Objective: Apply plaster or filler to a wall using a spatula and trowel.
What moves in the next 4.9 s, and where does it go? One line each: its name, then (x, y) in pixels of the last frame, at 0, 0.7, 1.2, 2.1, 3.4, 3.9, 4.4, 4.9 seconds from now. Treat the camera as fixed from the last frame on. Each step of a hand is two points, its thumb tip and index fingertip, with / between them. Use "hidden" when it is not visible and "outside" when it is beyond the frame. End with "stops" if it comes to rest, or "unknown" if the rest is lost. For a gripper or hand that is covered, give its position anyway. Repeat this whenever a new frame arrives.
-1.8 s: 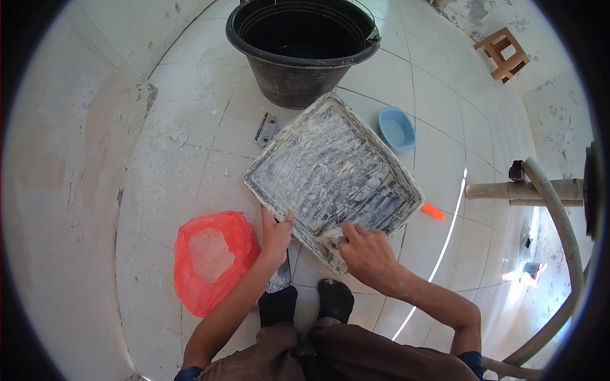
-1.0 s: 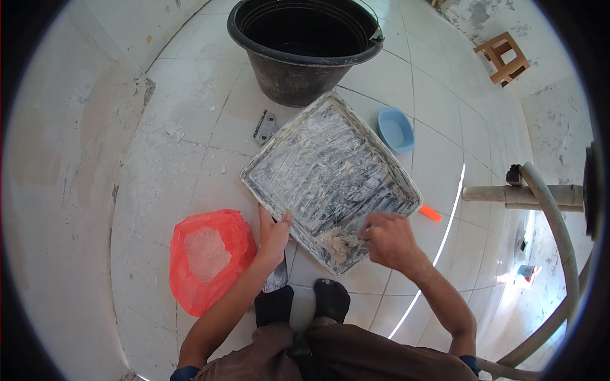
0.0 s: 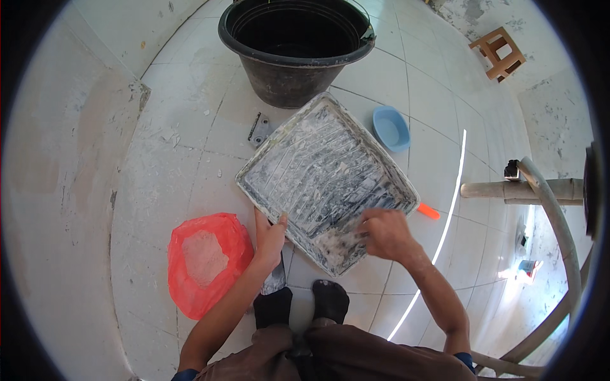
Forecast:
light blue plastic bowl: (391, 129) (391, 129) (391, 130) (306, 58) (392, 152) (371, 222) (394, 200) (381, 217)
right hand: (369, 240)/(359, 237) (378, 242)/(376, 229) (403, 144)/(399, 154) (314, 48)/(314, 46) (432, 143)/(440, 164) (404, 216)/(413, 219) (422, 195)/(426, 208) (412, 207)/(420, 215)

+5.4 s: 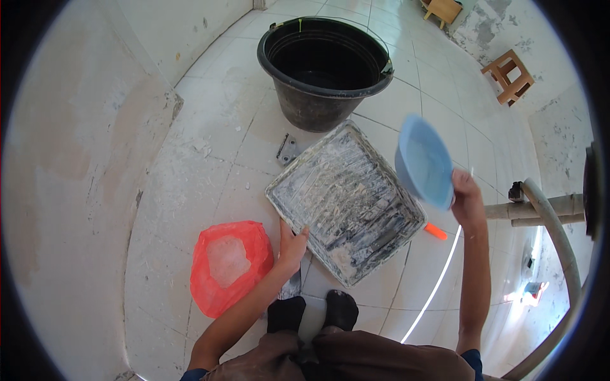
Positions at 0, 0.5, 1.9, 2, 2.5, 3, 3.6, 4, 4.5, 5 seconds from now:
light blue plastic bowl: (425, 163) (396, 95) (345, 41) (368, 30) (397, 154) (397, 159) stops
small plaster-coated putty knife: (376, 244) (376, 244) (376, 244) (376, 244) (376, 244) (376, 244) (369, 247) (369, 243) (358, 249) (359, 250)
right hand: (451, 171)/(446, 183) (438, 97)/(436, 120) (371, 54)/(374, 55) (396, 42)/(402, 49) (410, 166)/(405, 176) (399, 205)/(401, 204) (383, 244)/(379, 239) (387, 242)/(378, 232) (379, 254)/(364, 245) (377, 254)/(364, 242)

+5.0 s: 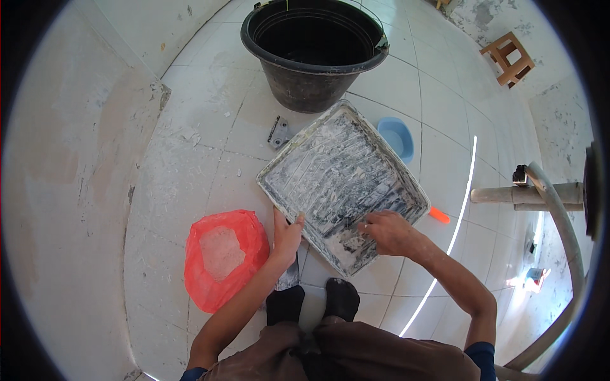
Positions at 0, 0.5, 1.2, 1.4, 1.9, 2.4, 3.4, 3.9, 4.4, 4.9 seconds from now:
small plaster-coated putty knife: (357, 236) (357, 235) (361, 243) (360, 242) (360, 242) (360, 244) (353, 262) (344, 255) (350, 241) (342, 231)
left hand: (303, 218)/(285, 198) (295, 215)/(281, 208) stops
right hand: (377, 240)/(363, 227) (378, 237)/(364, 226) (382, 244)/(369, 235) (382, 240)/(371, 233) (384, 245)/(372, 234) (380, 247)/(368, 235) (364, 285)/(360, 272) (357, 271)/(353, 261) (373, 250)/(363, 245) (356, 227)/(348, 223)

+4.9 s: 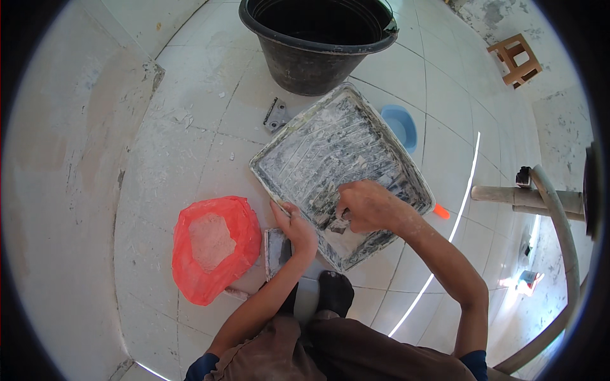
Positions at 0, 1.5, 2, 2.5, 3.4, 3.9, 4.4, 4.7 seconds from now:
small plaster-coated putty knife: (339, 224) (358, 235) (359, 229) (358, 229) (357, 225) (354, 229) (359, 226) (363, 224)
right hand: (354, 219)/(346, 215) (374, 230)/(368, 225) (372, 229)/(365, 223) (374, 226)/(367, 221) (372, 226)/(366, 219) (372, 226)/(365, 219) (373, 222)/(366, 217) (377, 221)/(370, 216)

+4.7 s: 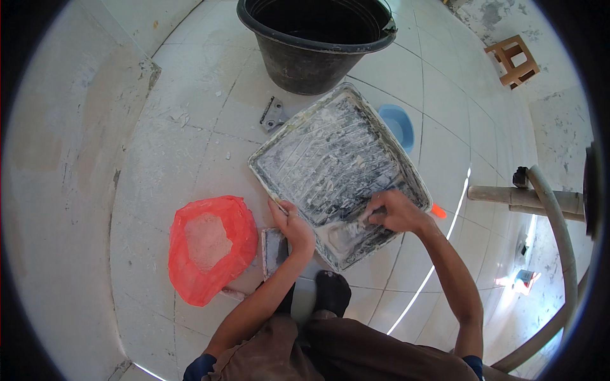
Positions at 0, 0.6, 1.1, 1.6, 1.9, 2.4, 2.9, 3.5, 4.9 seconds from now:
small plaster-coated putty knife: (360, 224) (363, 218) (365, 220) (357, 228) (372, 221) (357, 232) (354, 234) (357, 229) (360, 229)
right hand: (375, 221)/(368, 216) (380, 219)/(373, 213) (387, 213)/(380, 209) (379, 224)/(371, 220) (392, 220)/(384, 215) (375, 234)/(368, 228) (371, 234)/(365, 231) (371, 230)/(366, 224) (377, 230)/(371, 228)

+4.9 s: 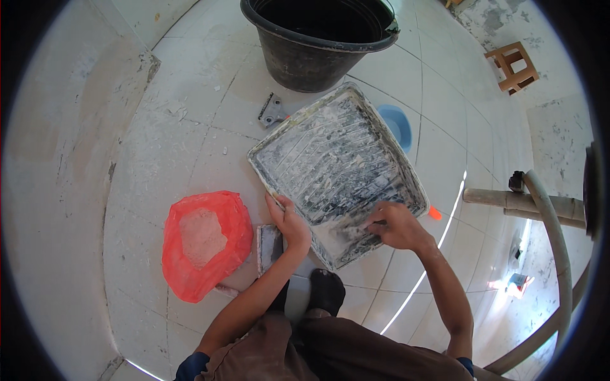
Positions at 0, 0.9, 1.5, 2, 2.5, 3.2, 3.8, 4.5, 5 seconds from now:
small plaster-coated putty knife: (357, 228) (367, 220) (373, 216) (359, 229) (351, 244) (346, 244) (350, 242) (364, 237) (363, 241)
left hand: (284, 197)/(273, 188) (285, 199)/(273, 190) (284, 197)/(272, 188) (282, 197)/(271, 189) (285, 195)/(274, 186) (272, 197)/(272, 187) stops
right hand: (374, 230)/(368, 227) (385, 216)/(379, 211) (390, 214)/(385, 210) (378, 229)/(372, 226) (372, 248)/(361, 244) (369, 250)/(360, 246) (370, 250)/(364, 247) (389, 245)/(378, 234) (389, 248)/(377, 235)

